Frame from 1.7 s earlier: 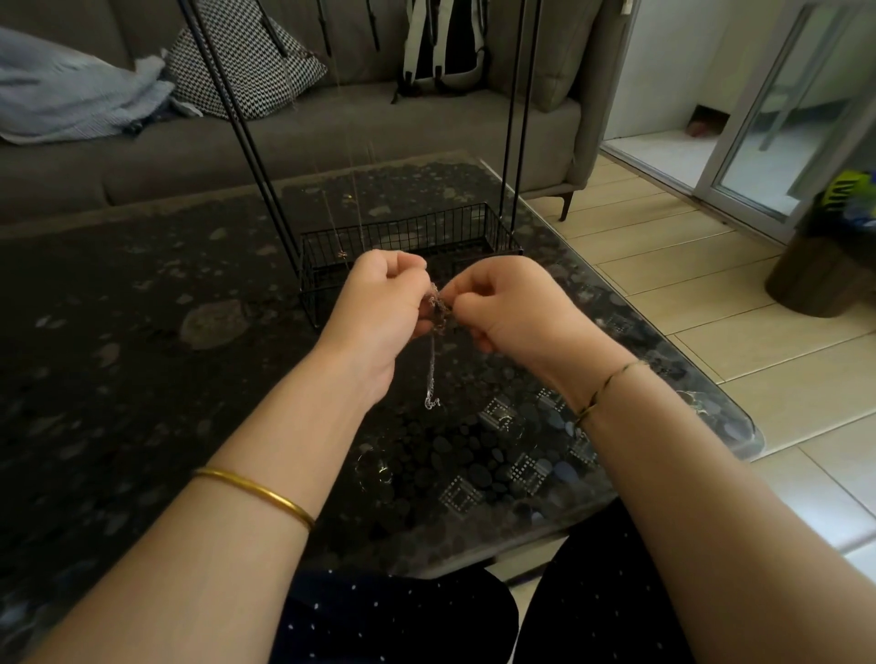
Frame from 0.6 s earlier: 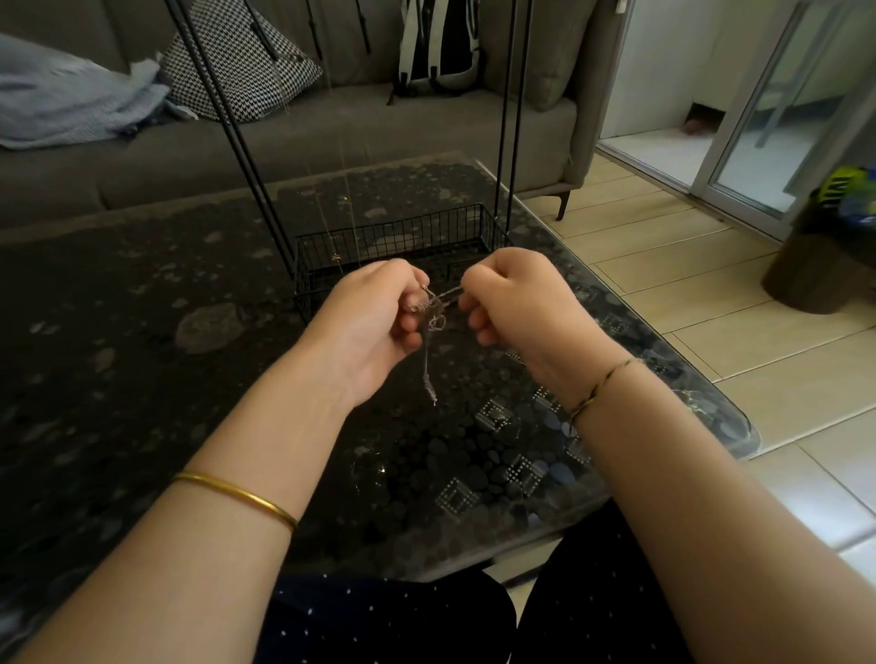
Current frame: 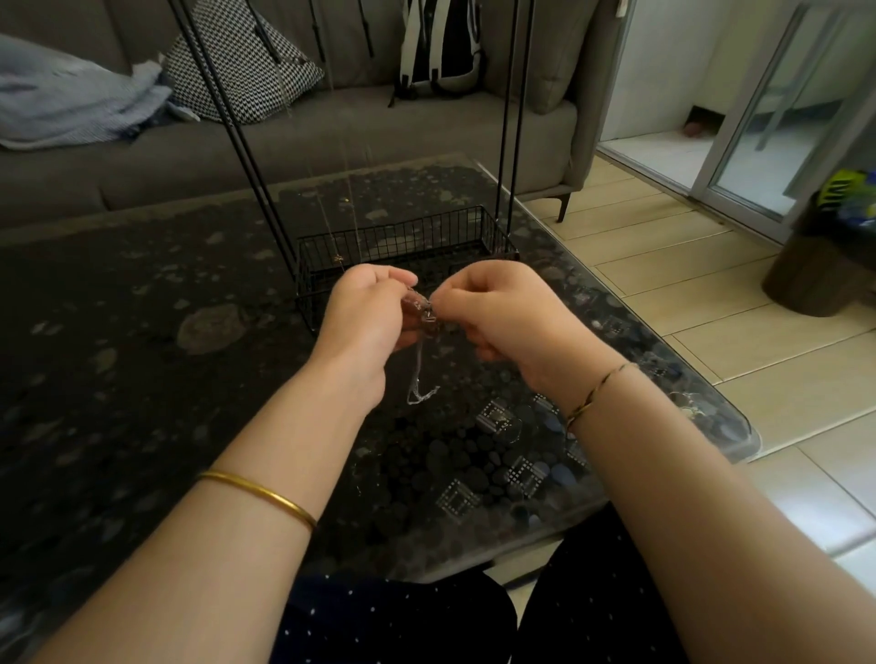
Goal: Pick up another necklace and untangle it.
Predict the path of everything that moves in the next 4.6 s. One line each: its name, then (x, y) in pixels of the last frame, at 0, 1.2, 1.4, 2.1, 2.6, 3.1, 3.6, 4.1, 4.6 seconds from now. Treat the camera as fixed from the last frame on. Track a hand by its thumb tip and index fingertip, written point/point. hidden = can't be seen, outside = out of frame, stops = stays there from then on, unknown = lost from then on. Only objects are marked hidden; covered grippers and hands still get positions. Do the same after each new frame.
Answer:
silver pendant necklace: (427, 319) (447, 312) (445, 316) (478, 304) (462, 356) (431, 324) (470, 367) (459, 344) (452, 351)
left hand: (394, 289)/(416, 275) (378, 271)/(384, 264) (384, 269)/(395, 280) (432, 299)/(430, 337) (433, 275)/(443, 307) (402, 270)/(426, 265) (398, 324)/(428, 316) (431, 319)/(431, 315) (423, 278)/(434, 276)
right hand: (435, 302)/(431, 308) (457, 270)/(449, 301) (486, 256)/(461, 276) (538, 243)/(521, 220) (454, 314)/(436, 313) (428, 366)/(427, 359) (457, 312)/(451, 319) (475, 267)/(470, 276) (459, 279)/(452, 283)

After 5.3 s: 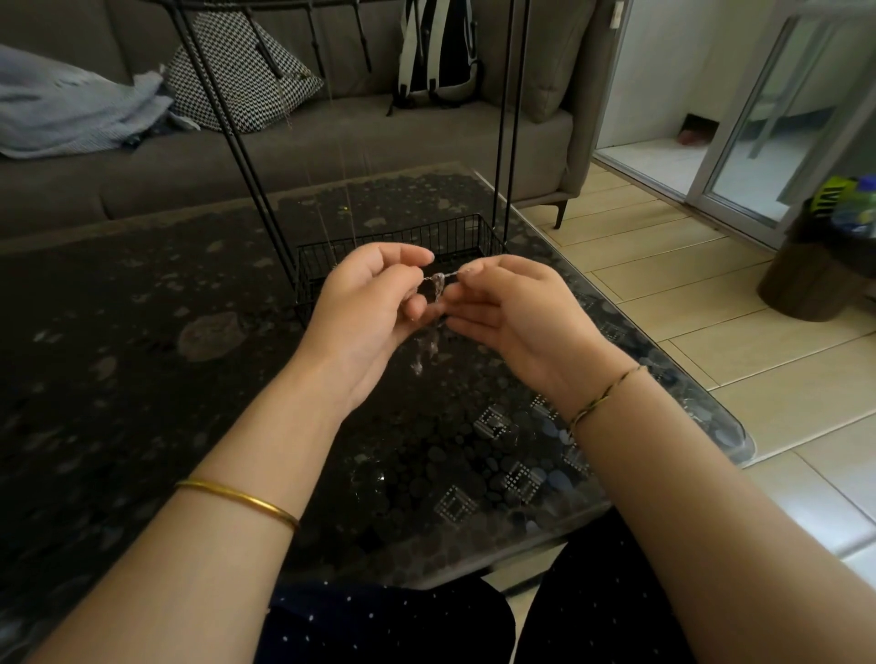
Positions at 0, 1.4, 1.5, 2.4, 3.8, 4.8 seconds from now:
silver pendant necklace: (435, 308) (460, 360) (460, 361) (447, 351) (451, 368) (441, 358)
left hand: (416, 278)/(436, 261) (435, 289)/(444, 295) (434, 291)/(445, 295) (426, 292)/(440, 306) (438, 314)/(449, 311) (434, 306)/(453, 302)
right hand: (462, 272)/(454, 274) (452, 285)/(448, 293) (452, 283)/(449, 293) (448, 290)/(444, 296) (465, 285)/(456, 296) (459, 281)/(457, 285)

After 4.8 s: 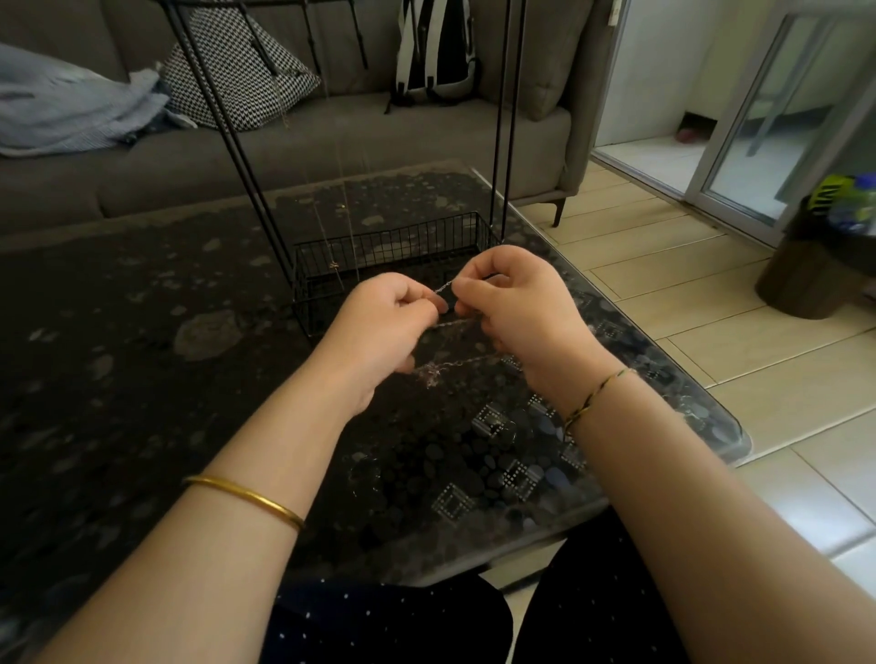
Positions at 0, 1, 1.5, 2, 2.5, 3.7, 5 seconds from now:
silver pendant necklace: (438, 356) (434, 355) (420, 379) (416, 380) (427, 377) (433, 385) (443, 382)
left hand: (431, 304)/(451, 299) (387, 258)/(423, 327) (391, 238)/(452, 303) (387, 237)/(414, 299) (399, 248)/(412, 285) (412, 241)/(440, 293) (406, 235)/(443, 304)
right hand: (457, 279)/(455, 283) (492, 265)/(469, 292) (471, 287)/(459, 286) (449, 320)/(423, 311) (416, 319)/(416, 321) (456, 313)/(446, 324) (431, 293)/(419, 285)

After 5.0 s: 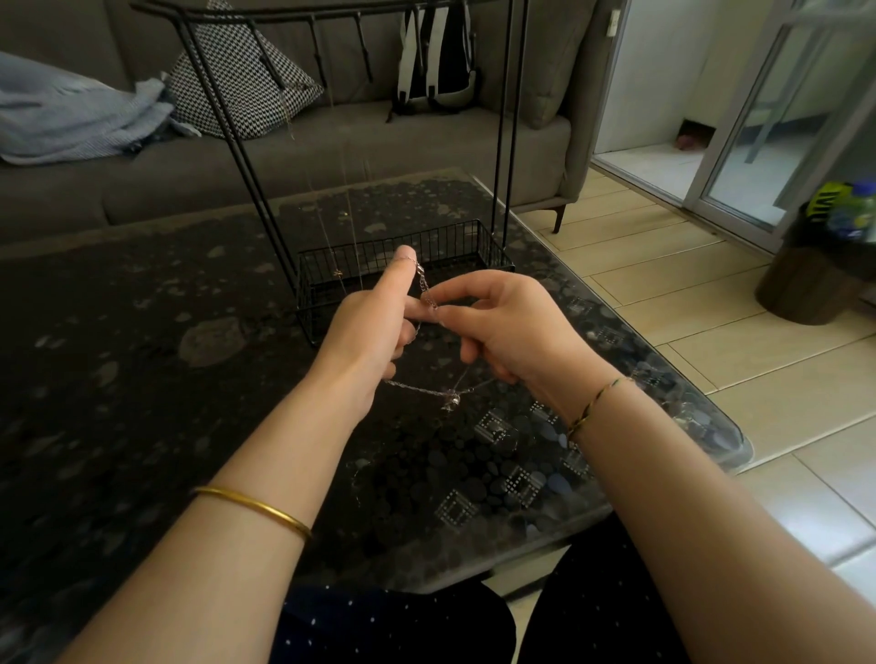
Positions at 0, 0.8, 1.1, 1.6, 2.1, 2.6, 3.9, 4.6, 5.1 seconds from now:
silver pendant necklace: (446, 389) (423, 384) (439, 377) (455, 350) (444, 356) (453, 308) (453, 344) stops
left hand: (410, 244)/(446, 311) (428, 251)/(449, 328) (413, 279)/(425, 326) (389, 267)/(355, 282) (421, 237)/(360, 229) (384, 277)/(395, 244) (445, 313)/(448, 311) (440, 314)/(439, 309) (429, 306)/(434, 301)
right hand: (434, 301)/(423, 292) (462, 282)/(456, 284) (481, 270)/(482, 275) (474, 275)/(476, 306) (459, 301)/(451, 364) (472, 303)/(468, 296) (453, 301)/(448, 304) stops

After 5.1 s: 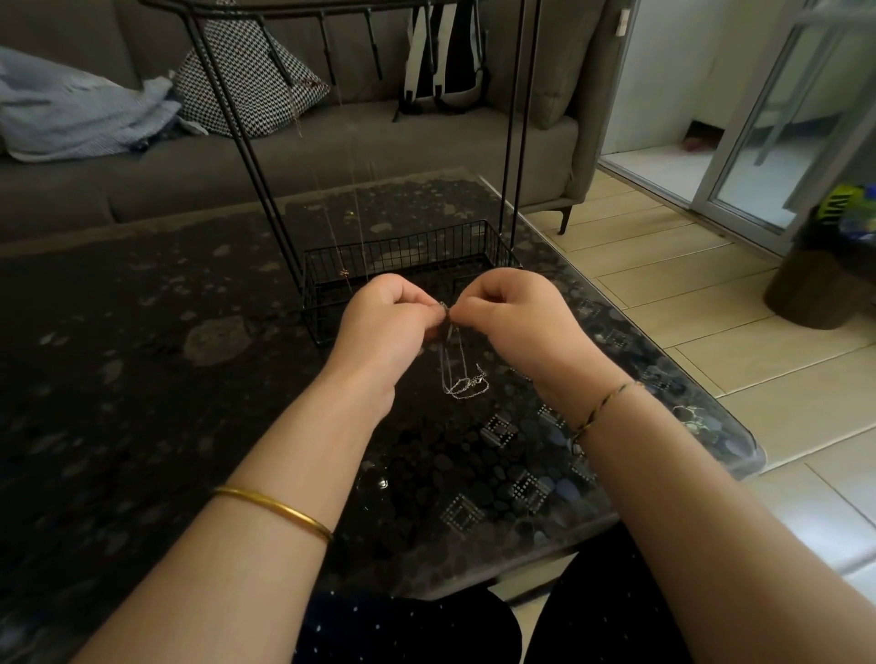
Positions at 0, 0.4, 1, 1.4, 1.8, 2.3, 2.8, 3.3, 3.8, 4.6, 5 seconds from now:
silver pendant necklace: (456, 349) (459, 350) (468, 341) (458, 339) (452, 326) (443, 317) (465, 319) (446, 319) (451, 332) (448, 334) (445, 322)
left hand: (437, 307)/(442, 302) (450, 311)/(442, 301) (458, 309)/(453, 287) (444, 302)/(444, 278) (434, 299)/(443, 280) (412, 290)/(417, 265) (446, 313)/(457, 302) (418, 300)/(425, 295) (418, 285)/(422, 279) (386, 300)/(389, 294) (376, 285)/(384, 265)
right hand: (454, 301)/(454, 311) (464, 298)/(466, 313) (477, 286)/(466, 296) (456, 285)/(445, 295) (459, 298)/(450, 294) (460, 299)/(443, 300) (493, 286)/(476, 276) (486, 297)/(466, 285) (461, 315)/(476, 308) (453, 303)/(459, 316) (459, 311)/(463, 324)

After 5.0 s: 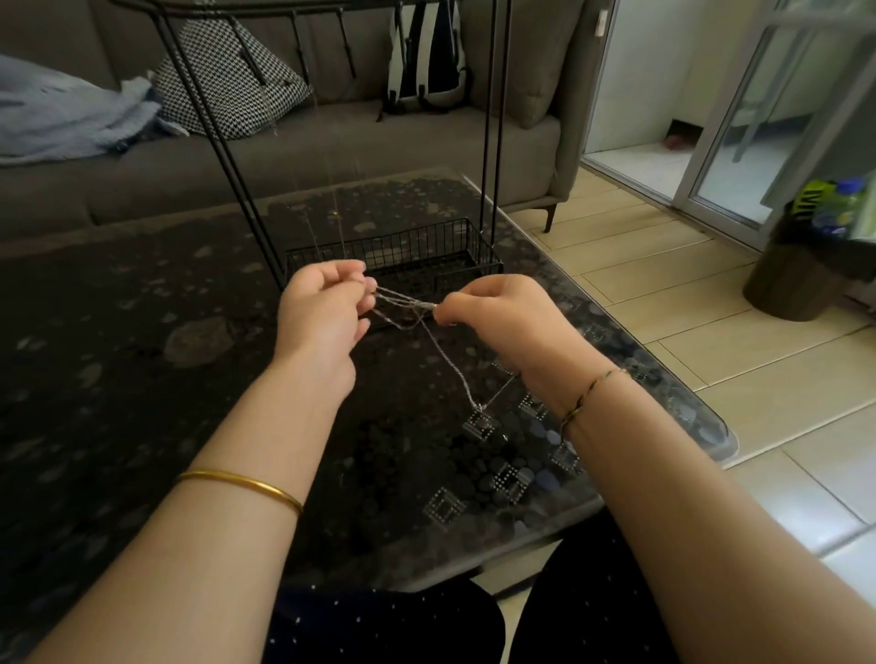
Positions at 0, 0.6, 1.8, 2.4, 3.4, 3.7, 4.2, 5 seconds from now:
silver pendant necklace: (424, 318) (420, 316) (462, 322) (448, 326) (425, 335) (432, 316) (470, 309) (449, 326)
left hand: (355, 282)/(363, 262) (356, 269)/(372, 277) (397, 296)/(383, 303) (440, 295)/(441, 299) (390, 257)/(402, 265) (383, 254)/(388, 258) (399, 329)/(396, 340) (357, 316)/(343, 308)
right hand: (437, 306)/(442, 319) (411, 326)/(422, 318) (468, 275)/(469, 304) (447, 267)/(460, 308) (421, 309)/(423, 308) (440, 296)/(436, 306) (490, 279)/(479, 290) (474, 309)/(467, 324)

